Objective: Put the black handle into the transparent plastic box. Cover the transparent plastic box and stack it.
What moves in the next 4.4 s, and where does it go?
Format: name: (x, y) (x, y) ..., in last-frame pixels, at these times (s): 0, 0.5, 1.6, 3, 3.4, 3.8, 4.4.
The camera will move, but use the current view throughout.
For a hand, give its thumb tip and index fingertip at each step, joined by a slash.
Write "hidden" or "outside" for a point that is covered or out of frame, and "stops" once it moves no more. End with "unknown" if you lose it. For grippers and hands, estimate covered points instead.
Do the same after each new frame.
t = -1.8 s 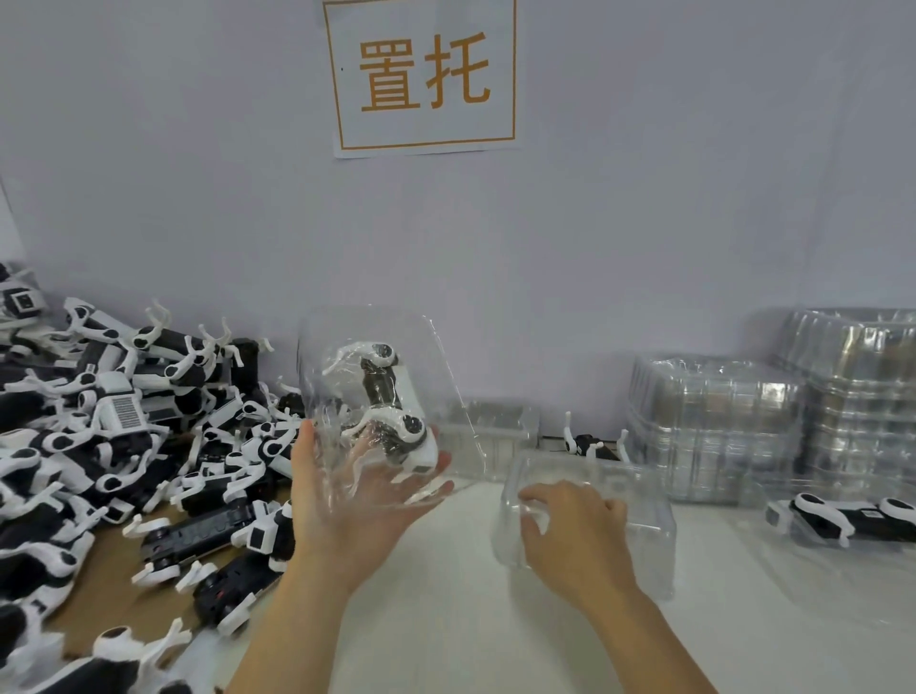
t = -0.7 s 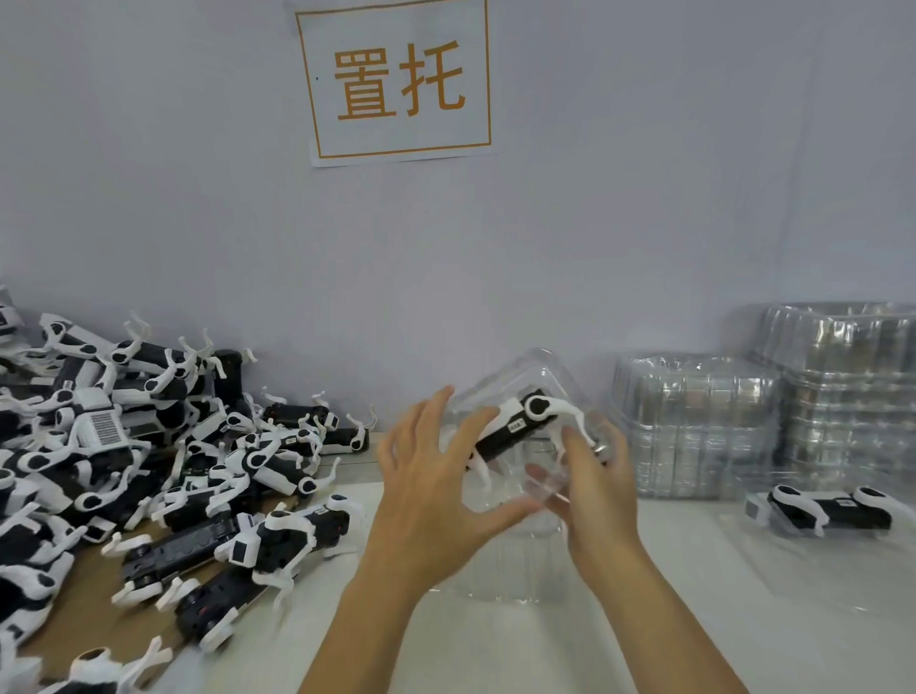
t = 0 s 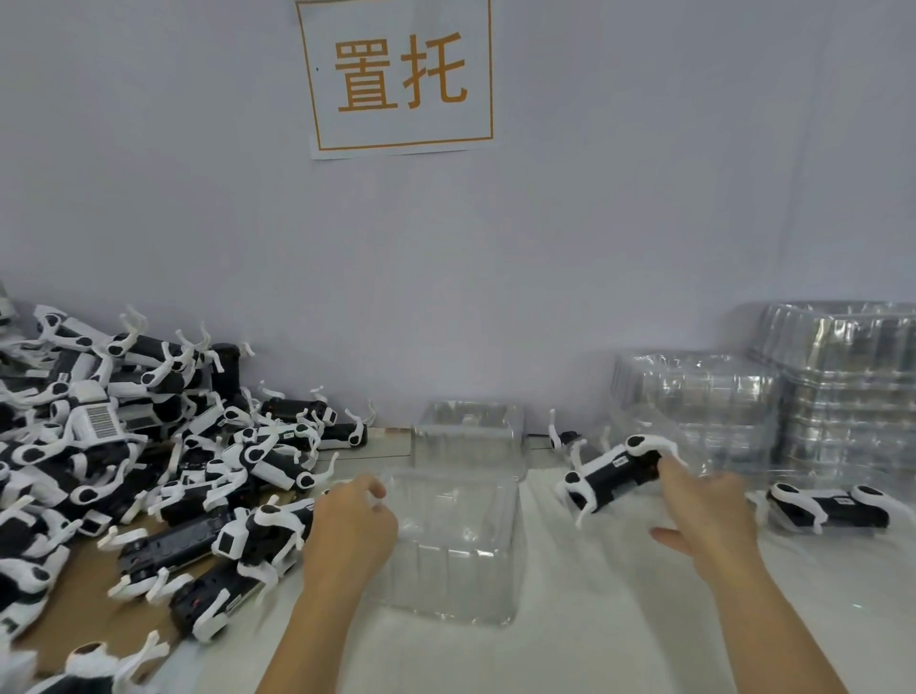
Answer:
black and white toy robot dog: (618, 474) (604, 508) (765, 501) stops
clear plastic tray: (630, 494) (597, 545) (758, 537) stops
stack of clear plastic trays: (447, 544) (446, 546) (445, 543) (467, 491) (585, 456) (512, 482) (507, 492)
clear plastic tray: hidden hidden hidden hidden (371, 448) (373, 455) (466, 453)
left hand: (365, 514)/(384, 495) (363, 511)/(384, 493) (514, 575)/(478, 552) (466, 444)/(442, 437) (371, 420)/(368, 435) (363, 414)/(368, 429) (465, 433)/(462, 430)
right hand: (659, 461)/(695, 472) (606, 466)/(606, 443) (625, 470)/(600, 453) (502, 464)/(485, 471) (630, 470)/(611, 468) (548, 523)/(537, 546) (487, 474)/(477, 478)

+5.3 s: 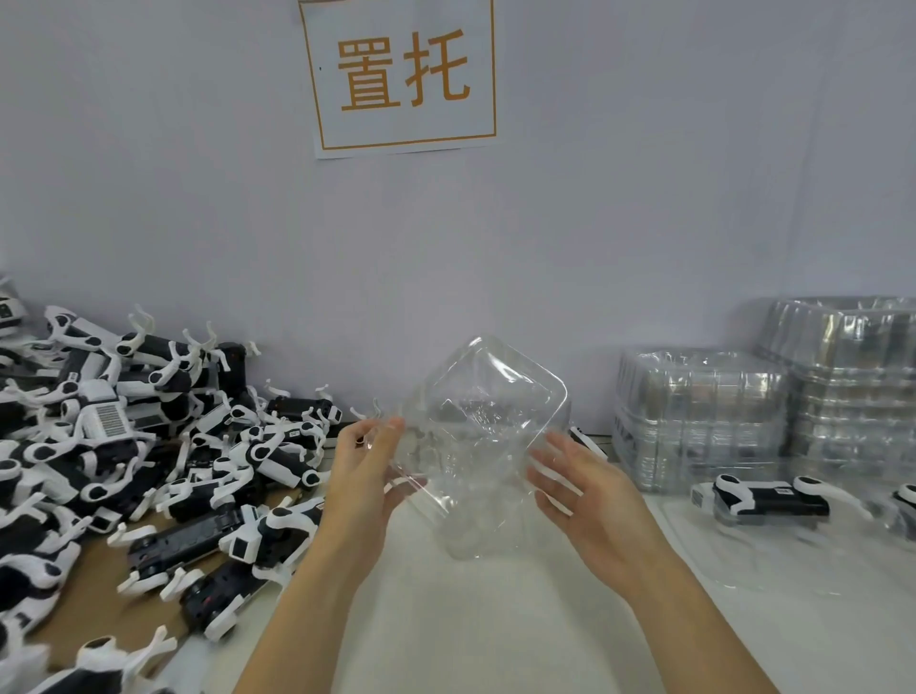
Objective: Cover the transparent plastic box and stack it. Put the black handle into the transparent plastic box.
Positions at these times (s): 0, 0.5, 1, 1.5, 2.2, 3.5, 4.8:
clear plastic tray: (479, 429) (473, 387) (511, 465) (498, 615) stops
black and white toy robot dog: (279, 531) (279, 531) (279, 531) (293, 524) (297, 540) (326, 411) (497, 465)
left hand: (399, 419)/(393, 421) (481, 438)/(432, 409) (367, 409)/(392, 410) (343, 523)/(329, 487) (337, 499)/(319, 481) (321, 388)/(308, 386) (463, 445)/(473, 427)
right hand: (557, 443)/(538, 434) (520, 431)/(535, 399) (577, 429)/(558, 425) (536, 522)/(531, 530) (554, 484)/(547, 485) (572, 474)/(555, 459) (531, 457)/(519, 434)

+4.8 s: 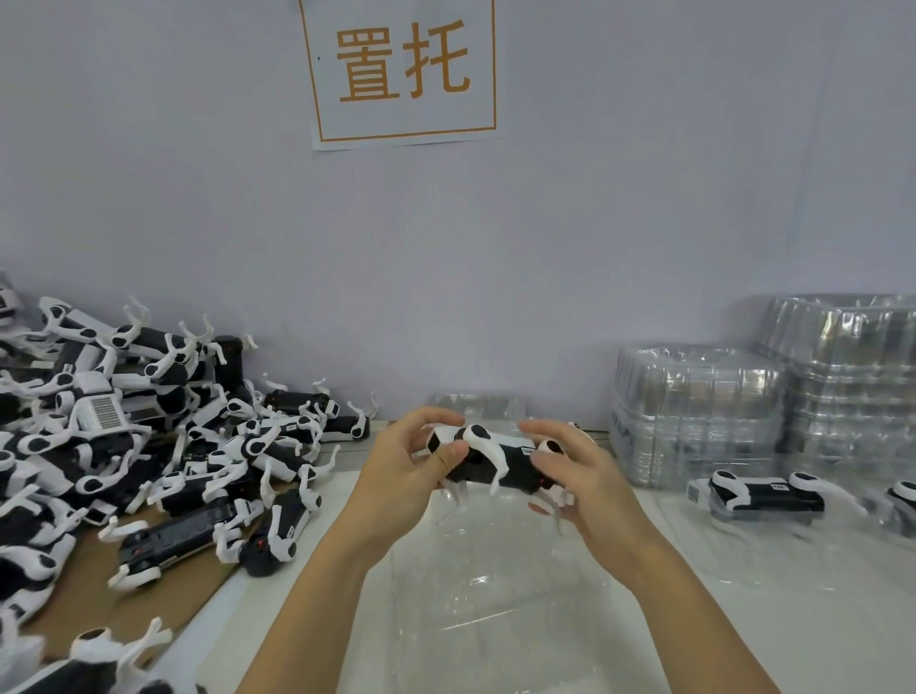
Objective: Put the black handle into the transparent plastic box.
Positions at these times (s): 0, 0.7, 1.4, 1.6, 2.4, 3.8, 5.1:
clear plastic tray: (495, 601) (474, 599) (477, 584) (482, 582) (485, 585) (484, 586) (491, 591)
black and white toy robot dog: (494, 458) (483, 489) (478, 519) (480, 515) (486, 517) (490, 531) (492, 547)
left hand: (460, 439)/(470, 421) (415, 517)/(424, 523) (421, 508)/(433, 507) (420, 507)/(435, 505) (431, 562)/(434, 488) (432, 498)/(439, 508) (467, 504)/(439, 502)
right hand: (528, 451)/(517, 429) (486, 509)/(480, 475) (484, 532)/(489, 523) (491, 522)/(490, 517) (493, 523)/(483, 498) (497, 526)/(488, 516) (519, 548)/(524, 514)

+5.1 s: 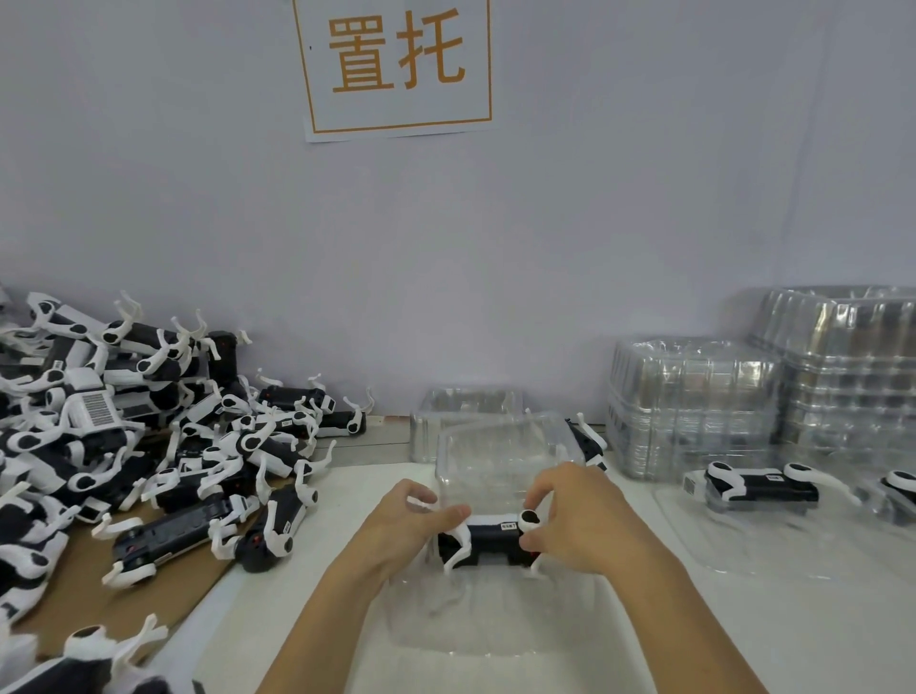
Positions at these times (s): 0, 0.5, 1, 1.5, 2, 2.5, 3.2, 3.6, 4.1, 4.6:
clear plastic tray: (490, 584) (486, 582) (484, 583) (487, 586) (489, 584) (488, 583) (490, 586) (494, 587) (496, 549) (407, 424)
black and white toy robot dog: (490, 539) (488, 540) (483, 540) (488, 541) (486, 539) (485, 535) (490, 543) (501, 547) (496, 520) (425, 417)
left hand: (465, 498)/(437, 496) (439, 474)/(438, 500) (426, 476)/(438, 499) (424, 480)/(438, 499) (423, 486)/(433, 499) (423, 489)/(433, 496) (476, 490)/(483, 492) (522, 614)/(525, 518) (507, 539)/(511, 492) (380, 401)/(420, 412)
right hand: (516, 541)/(522, 507) (465, 499)/(468, 478) (439, 520)/(424, 511) (500, 520)/(504, 534) (502, 558)/(471, 564) (518, 529)/(468, 547) (535, 502)/(491, 493) (546, 483)/(504, 453) (604, 433)/(573, 402) (460, 464)/(446, 436)

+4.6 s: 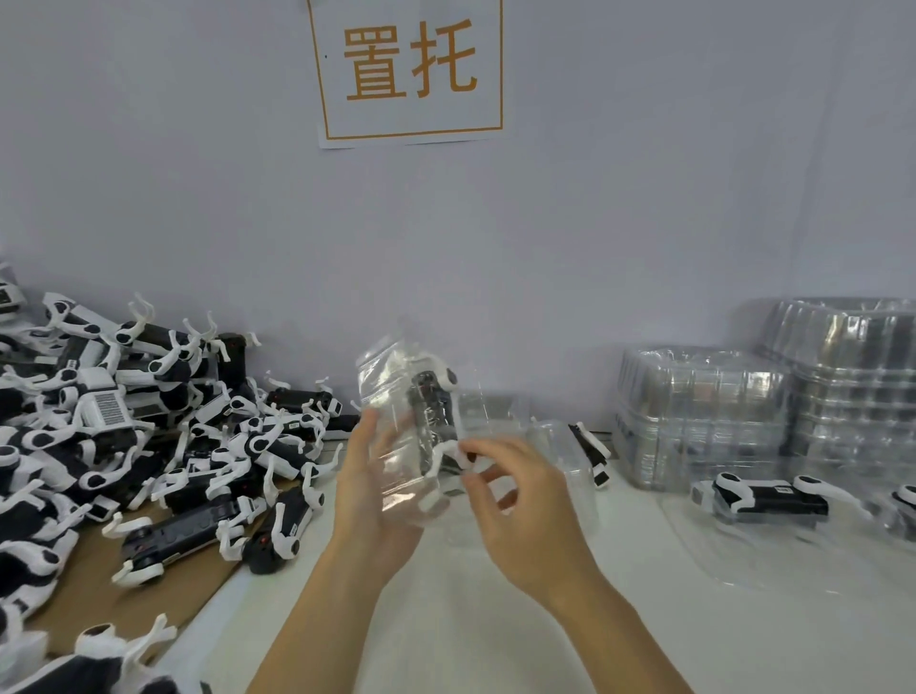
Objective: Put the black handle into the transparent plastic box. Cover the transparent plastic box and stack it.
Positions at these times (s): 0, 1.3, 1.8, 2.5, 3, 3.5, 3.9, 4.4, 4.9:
stack of clear plastic trays: (537, 461) (537, 461) (537, 461) (427, 444) (433, 447) (426, 448) (476, 449) (496, 443) (487, 433)
clear plastic tray: (415, 429) (526, 482) (596, 560) (595, 557) (643, 547) (850, 567) (839, 564) stops
black and white toy robot dog: (434, 422) (521, 470) (595, 534) (598, 524) (640, 517) (861, 545) (854, 539) stops
left hand: (390, 406)/(429, 417) (554, 531)/(538, 446) (496, 493)/(484, 457) (418, 484)/(397, 467) (416, 488)/(396, 464) (418, 488)/(401, 464) (458, 489)/(444, 468) (475, 464)/(469, 458) (455, 451)/(451, 444)
right hand: (468, 470)/(454, 442) (597, 407)/(578, 423) (635, 481)/(633, 485) (650, 462)/(651, 438) (543, 523)/(511, 496) (714, 504)/(689, 469) (496, 497)/(496, 486) (524, 471)/(508, 451) (556, 469)/(551, 450)

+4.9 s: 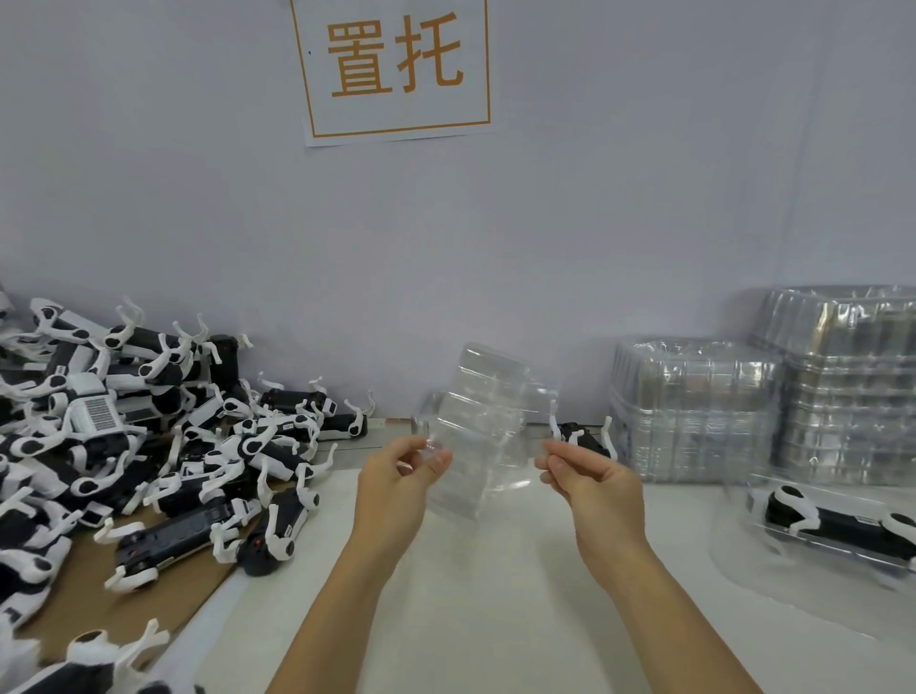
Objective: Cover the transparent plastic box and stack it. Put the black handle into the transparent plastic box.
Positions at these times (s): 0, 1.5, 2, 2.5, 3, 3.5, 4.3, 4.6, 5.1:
stack of clear plastic trays: (475, 429) (382, 437) stops
clear plastic tray: (515, 444) (540, 522) (504, 527) (520, 535) (520, 535) (515, 532) (522, 573) (523, 574) (528, 577)
black and white toy robot dog: (278, 528) (301, 488) (329, 460) (478, 430) (563, 423) (564, 417) (522, 513) (526, 517) (536, 541)
left hand: (448, 448)/(444, 441) (260, 493)/(270, 447) (267, 467)/(268, 444) (414, 429)/(414, 418) (534, 473)/(560, 457) (471, 507)/(446, 459) (469, 538)/(479, 482) (471, 484)/(477, 486) (462, 516)/(466, 492)
right hand: (549, 464)/(544, 444) (486, 481)/(513, 475) (557, 535)/(531, 515) (478, 433)/(466, 450) (531, 427)/(525, 437) (566, 441)/(558, 406) (540, 526)/(516, 498) (544, 526)/(520, 505) (557, 507)/(559, 478)

